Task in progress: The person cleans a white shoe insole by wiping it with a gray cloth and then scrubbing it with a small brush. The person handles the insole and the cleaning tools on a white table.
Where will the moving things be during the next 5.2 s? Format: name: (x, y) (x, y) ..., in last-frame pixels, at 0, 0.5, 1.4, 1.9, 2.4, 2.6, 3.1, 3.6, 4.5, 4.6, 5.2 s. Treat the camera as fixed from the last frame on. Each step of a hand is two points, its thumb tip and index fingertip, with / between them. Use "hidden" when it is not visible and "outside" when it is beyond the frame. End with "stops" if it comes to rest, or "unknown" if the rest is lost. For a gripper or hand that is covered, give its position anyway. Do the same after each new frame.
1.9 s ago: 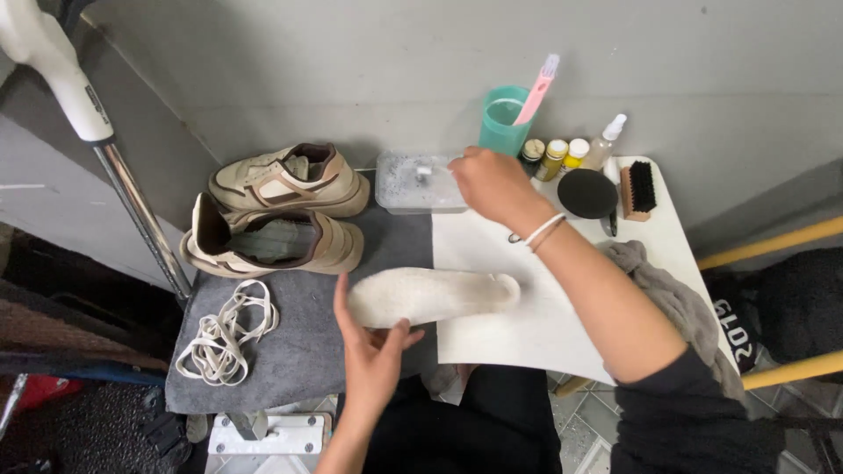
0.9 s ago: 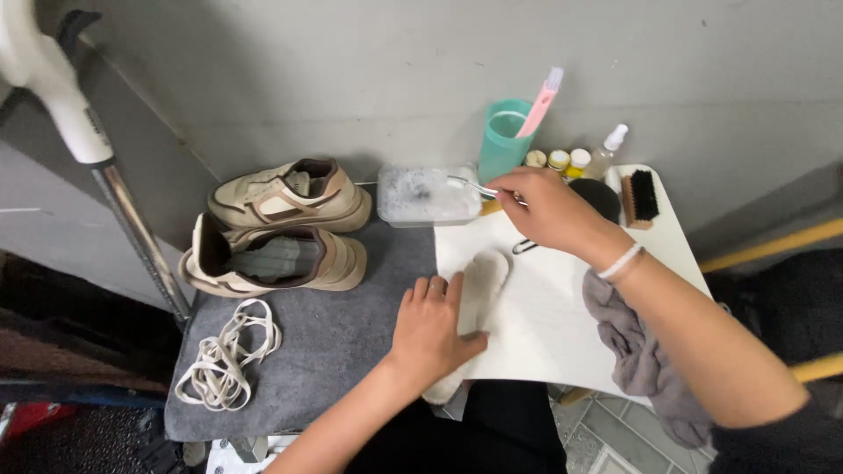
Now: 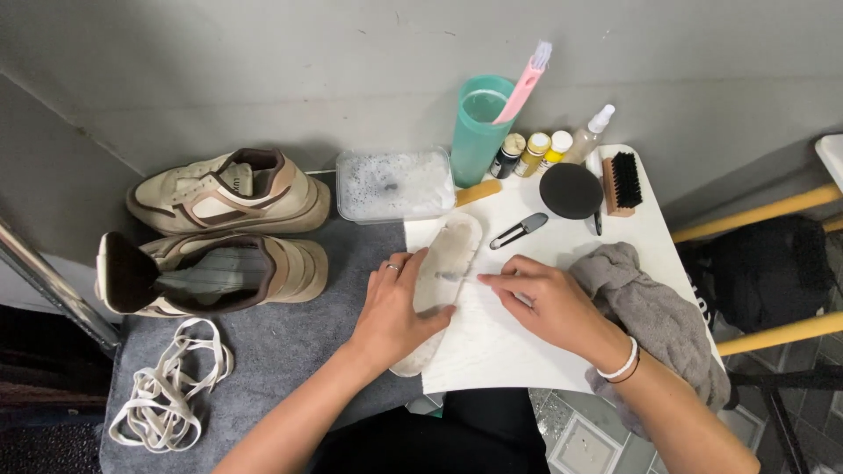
small clear-handled toothbrush: (476, 279) (485, 270) (485, 272) (490, 260) (485, 265) (485, 263) (487, 267) (489, 268) (481, 273) (489, 255) (483, 269)
left hand: (448, 311)/(424, 250) (448, 311)/(425, 252) (451, 311)/(427, 252) (451, 311)/(427, 252) (455, 330)/(420, 257) (479, 404)/(437, 307) (470, 393)/(423, 315) (470, 392)/(424, 316) (477, 401)/(431, 320) stops
right hand: (500, 289)/(484, 286) (508, 284)/(495, 281) (507, 283)/(495, 284) (511, 273)/(499, 270) (505, 274)/(493, 273) (507, 275)/(487, 264) (508, 278)/(497, 278) (512, 280)/(499, 278) (504, 282)/(482, 269) (515, 269)/(492, 254) (505, 284)/(483, 269)

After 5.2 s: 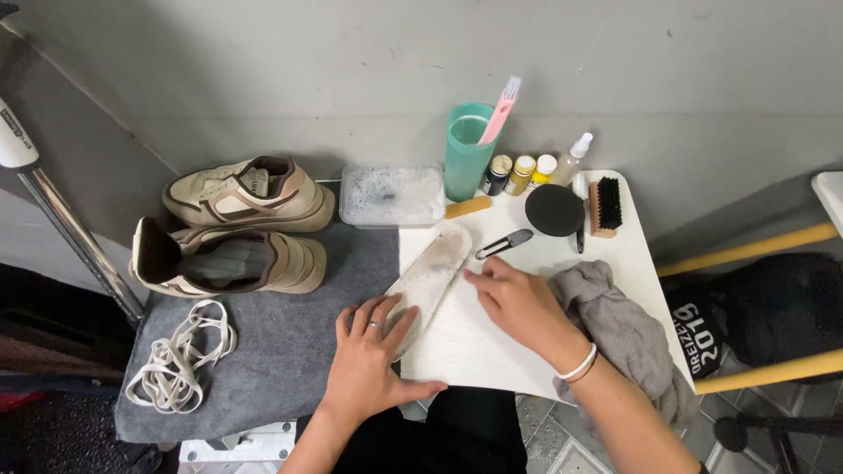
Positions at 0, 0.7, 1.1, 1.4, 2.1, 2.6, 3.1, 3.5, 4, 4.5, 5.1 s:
white shoe insole: (423, 290) (418, 290) (413, 296) (408, 303) (417, 313) (417, 307) stops
small clear-handled toothbrush: (465, 274) (458, 279) (455, 287) (453, 297) (453, 311) (450, 295) (443, 300) (446, 296) (432, 309) (438, 305) (438, 300)
left hand: (447, 388)/(414, 312) (445, 385)/(411, 310) (442, 393)/(407, 318) (436, 394)/(400, 323) (421, 365)/(404, 335) (414, 353)/(403, 334) stops
right hand: (484, 290)/(465, 275) (478, 294)/(457, 281) (462, 302)/(459, 300) (462, 310)/(457, 303) (460, 329)/(452, 319) (466, 317)/(452, 297) (454, 319)/(443, 302) (459, 315)/(446, 298) (444, 329)/(431, 311) (447, 324)/(435, 305) (451, 320)/(439, 304)

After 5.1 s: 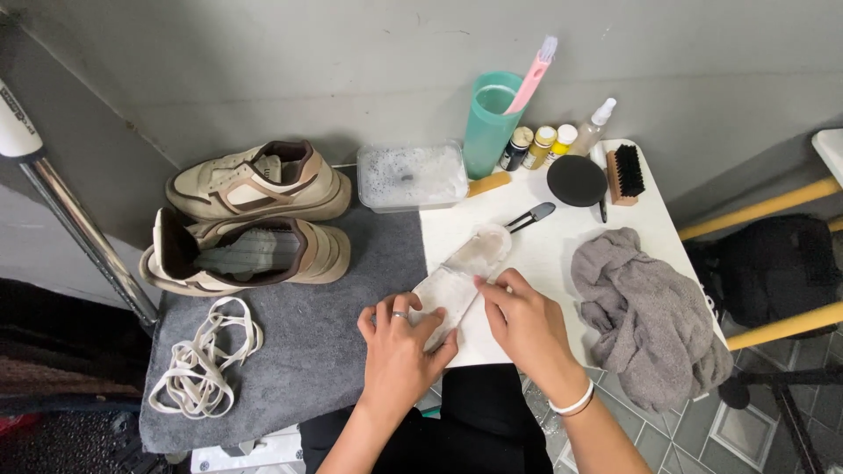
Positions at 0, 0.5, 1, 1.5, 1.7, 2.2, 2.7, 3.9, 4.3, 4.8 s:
small clear-handled toothbrush: (474, 278) (467, 299) (480, 281) (472, 281) (482, 235) (435, 174) (454, 186) (478, 270) (486, 269) (490, 274)
right hand: (489, 297)/(475, 282) (483, 317)/(464, 301) (492, 298)/(479, 289) (487, 298)/(472, 282) (497, 256)/(479, 235) (468, 189)/(451, 197) (469, 195)/(454, 185) (496, 291)/(479, 273) (498, 294)/(481, 276) (507, 293)/(489, 273)

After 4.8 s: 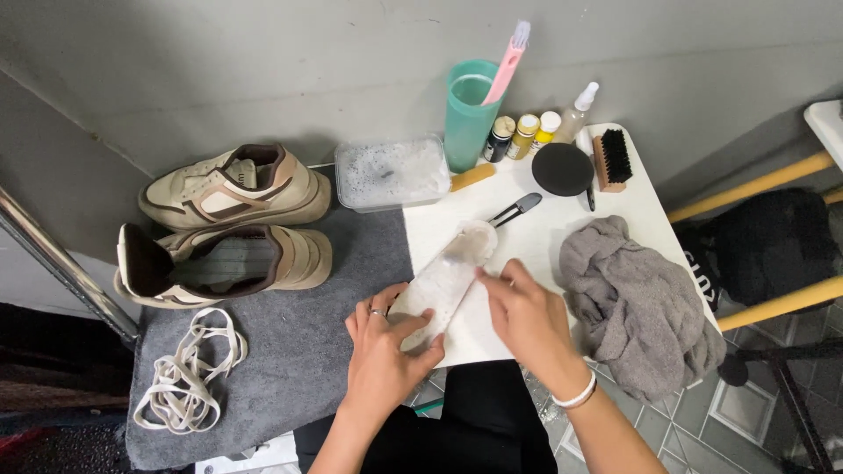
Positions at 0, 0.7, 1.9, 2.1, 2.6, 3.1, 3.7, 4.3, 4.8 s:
small clear-handled toothbrush: (476, 270) (475, 274) (475, 279) (471, 277) (461, 281) (482, 276) (484, 281) (482, 283) (488, 274)
right hand: (494, 289)/(475, 270) (493, 294)/(476, 275) (492, 298)/(474, 282) (488, 294)/(470, 277) (476, 299)/(460, 284) (493, 292)/(482, 280) (499, 300)/(484, 283) (494, 300)/(481, 289) (500, 293)/(490, 284)

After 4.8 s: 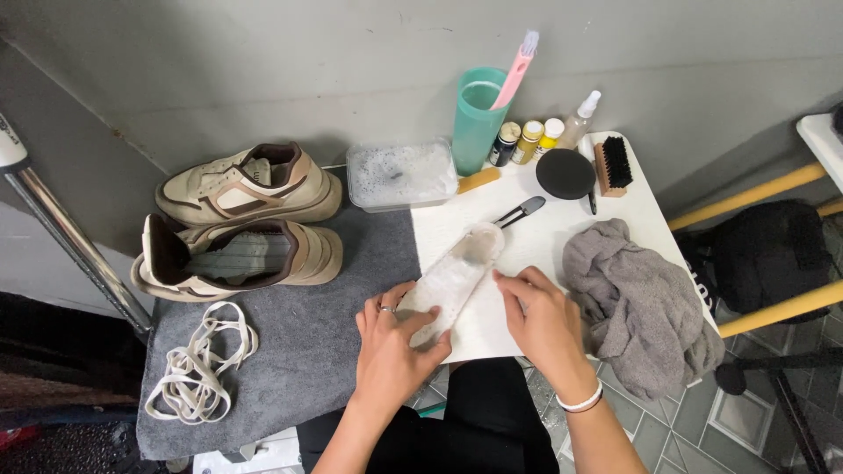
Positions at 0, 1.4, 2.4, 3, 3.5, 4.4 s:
small clear-handled toothbrush: (494, 273) (496, 295) stops
right hand: (506, 291)/(496, 282) (508, 311)/(497, 295) (502, 310)/(492, 297) (501, 311)/(494, 294) (502, 310)/(493, 294) (497, 305)/(489, 299)

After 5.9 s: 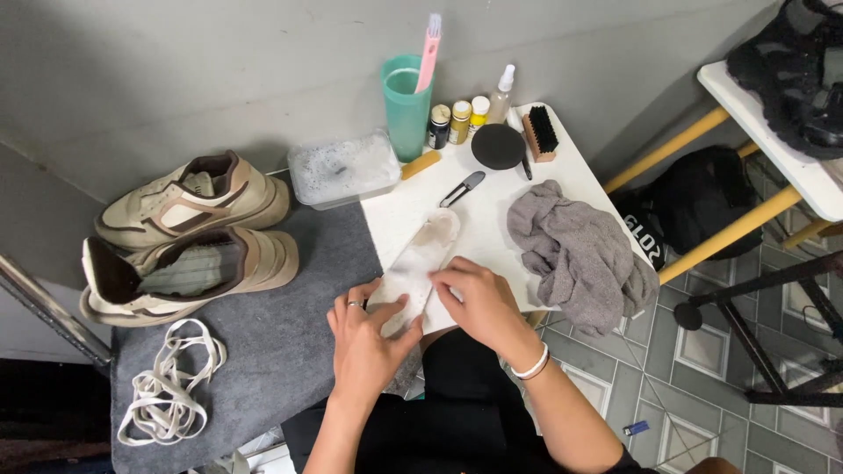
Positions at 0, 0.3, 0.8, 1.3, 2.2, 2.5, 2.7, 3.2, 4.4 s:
small clear-handled toothbrush: (428, 275) (441, 268) (445, 272) (449, 269) (442, 275) (443, 261) (436, 255) (424, 266) (434, 271)
right hand: (436, 284)/(428, 280) (449, 280)/(440, 282) (456, 283)/(445, 284) (460, 280)/(447, 283) (450, 284)/(441, 289) (452, 272)/(442, 279) (450, 266)/(443, 274) (440, 275)/(429, 283) (447, 284)/(434, 287)

